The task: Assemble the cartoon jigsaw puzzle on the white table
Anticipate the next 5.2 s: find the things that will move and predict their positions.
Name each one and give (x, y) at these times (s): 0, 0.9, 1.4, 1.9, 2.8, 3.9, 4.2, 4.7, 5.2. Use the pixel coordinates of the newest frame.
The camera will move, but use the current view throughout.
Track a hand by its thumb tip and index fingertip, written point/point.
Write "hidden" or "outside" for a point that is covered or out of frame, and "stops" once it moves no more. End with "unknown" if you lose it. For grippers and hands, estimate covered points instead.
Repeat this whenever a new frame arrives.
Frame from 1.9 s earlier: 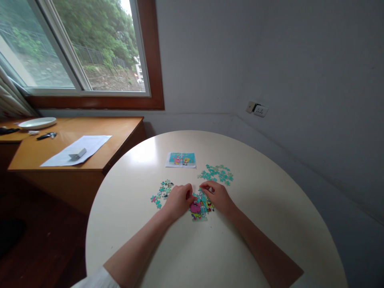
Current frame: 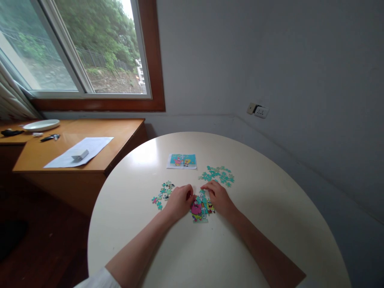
turquoise and white jigsaw piece: hidden hidden hidden hidden hidden hidden (160, 196) (163, 182) (175, 173)
left hand: (193, 196)/(193, 198) (190, 198)/(197, 201) (191, 199)/(198, 204) (191, 198)/(197, 203) (183, 189)/(188, 188) (159, 198)/(160, 198) (158, 197)/(161, 196) (165, 185)/(166, 184) (178, 171)/(177, 173)

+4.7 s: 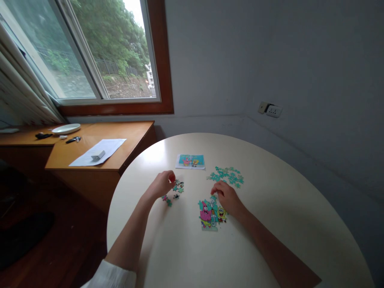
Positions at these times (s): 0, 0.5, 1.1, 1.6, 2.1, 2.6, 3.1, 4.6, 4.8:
turquoise and white jigsaw piece: (172, 181) (184, 172) (191, 178) (190, 178) (188, 177) (187, 178) (188, 177) stops
left hand: (174, 184)/(175, 183) (186, 171)/(186, 172) (194, 178)/(191, 176) (196, 179)/(192, 180) (195, 178)/(190, 177) (197, 178)/(193, 177) (194, 176)/(196, 173) (195, 177)/(194, 174) (196, 179)/(195, 174)

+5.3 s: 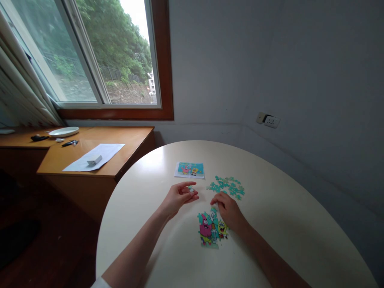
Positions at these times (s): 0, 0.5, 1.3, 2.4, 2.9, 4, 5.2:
turquoise and white jigsaw piece: (191, 189) (192, 191) (194, 193) (208, 206) (208, 209) stops
left hand: (198, 192)/(197, 184) (200, 194)/(198, 185) (201, 196)/(200, 187) (204, 208)/(213, 197) (205, 210)/(214, 198) (204, 210)/(212, 200) (204, 219)/(204, 217)
right hand: (220, 202)/(211, 206) (220, 203)/(211, 206) (219, 202)/(211, 205) (210, 201)/(208, 203) (209, 204)/(209, 206) (211, 202)/(212, 207) (210, 205)/(212, 211)

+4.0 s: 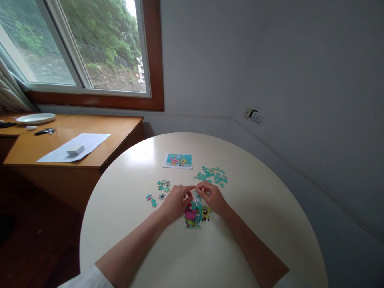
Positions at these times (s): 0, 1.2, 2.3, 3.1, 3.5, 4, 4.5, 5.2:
left hand: (190, 197)/(198, 188) (190, 205)/(189, 203) (191, 205)/(193, 203) (191, 206)/(192, 202) (191, 205)/(192, 203) (188, 195)/(187, 197) (162, 172)/(161, 176) (153, 174)/(152, 178)
right hand: (197, 190)/(197, 194) (196, 193)/(197, 197) (195, 195)/(195, 197) (198, 196)/(193, 190) (201, 187)/(199, 185) (202, 185)/(201, 184) (201, 185)/(200, 185) (202, 183)/(202, 183)

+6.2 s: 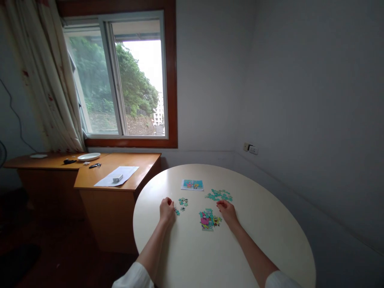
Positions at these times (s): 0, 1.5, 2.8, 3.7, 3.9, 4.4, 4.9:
left hand: (173, 201)/(172, 204) (171, 205)/(170, 209) (171, 207)/(170, 209) (172, 206)/(171, 210) (173, 206)/(172, 210) (174, 195)/(176, 195) (177, 194)/(179, 195)
right hand: (218, 204)/(218, 204) (225, 205)/(226, 206) (225, 209)/(226, 207) (223, 209)/(223, 209) (221, 210)/(221, 210) stops

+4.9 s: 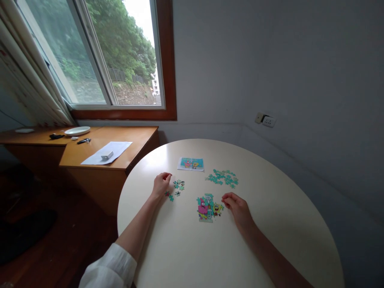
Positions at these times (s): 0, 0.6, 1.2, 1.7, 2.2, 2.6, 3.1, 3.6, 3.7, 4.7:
jigsaw piece with black patch: (178, 194) (178, 194) (178, 194) (177, 193) (181, 185) (208, 190) (208, 194) (210, 195) (211, 198) (215, 217)
left hand: (171, 176)/(173, 176) (178, 185)/(179, 183) (178, 188)/(175, 188) (177, 197)/(176, 194) (182, 186)/(179, 186) (210, 191)/(208, 191) (213, 194)/(207, 194) (208, 190)/(206, 192) (208, 190)/(205, 191) (207, 218)/(205, 217)
right hand: (224, 199)/(223, 200) (219, 191)/(219, 193) (219, 193)/(219, 194) (220, 193)/(219, 194) (220, 193)/(218, 194) (218, 191)/(214, 190) (211, 198)/(208, 194) (212, 198)/(210, 195) (213, 201)/(211, 199) (218, 217)/(217, 218)

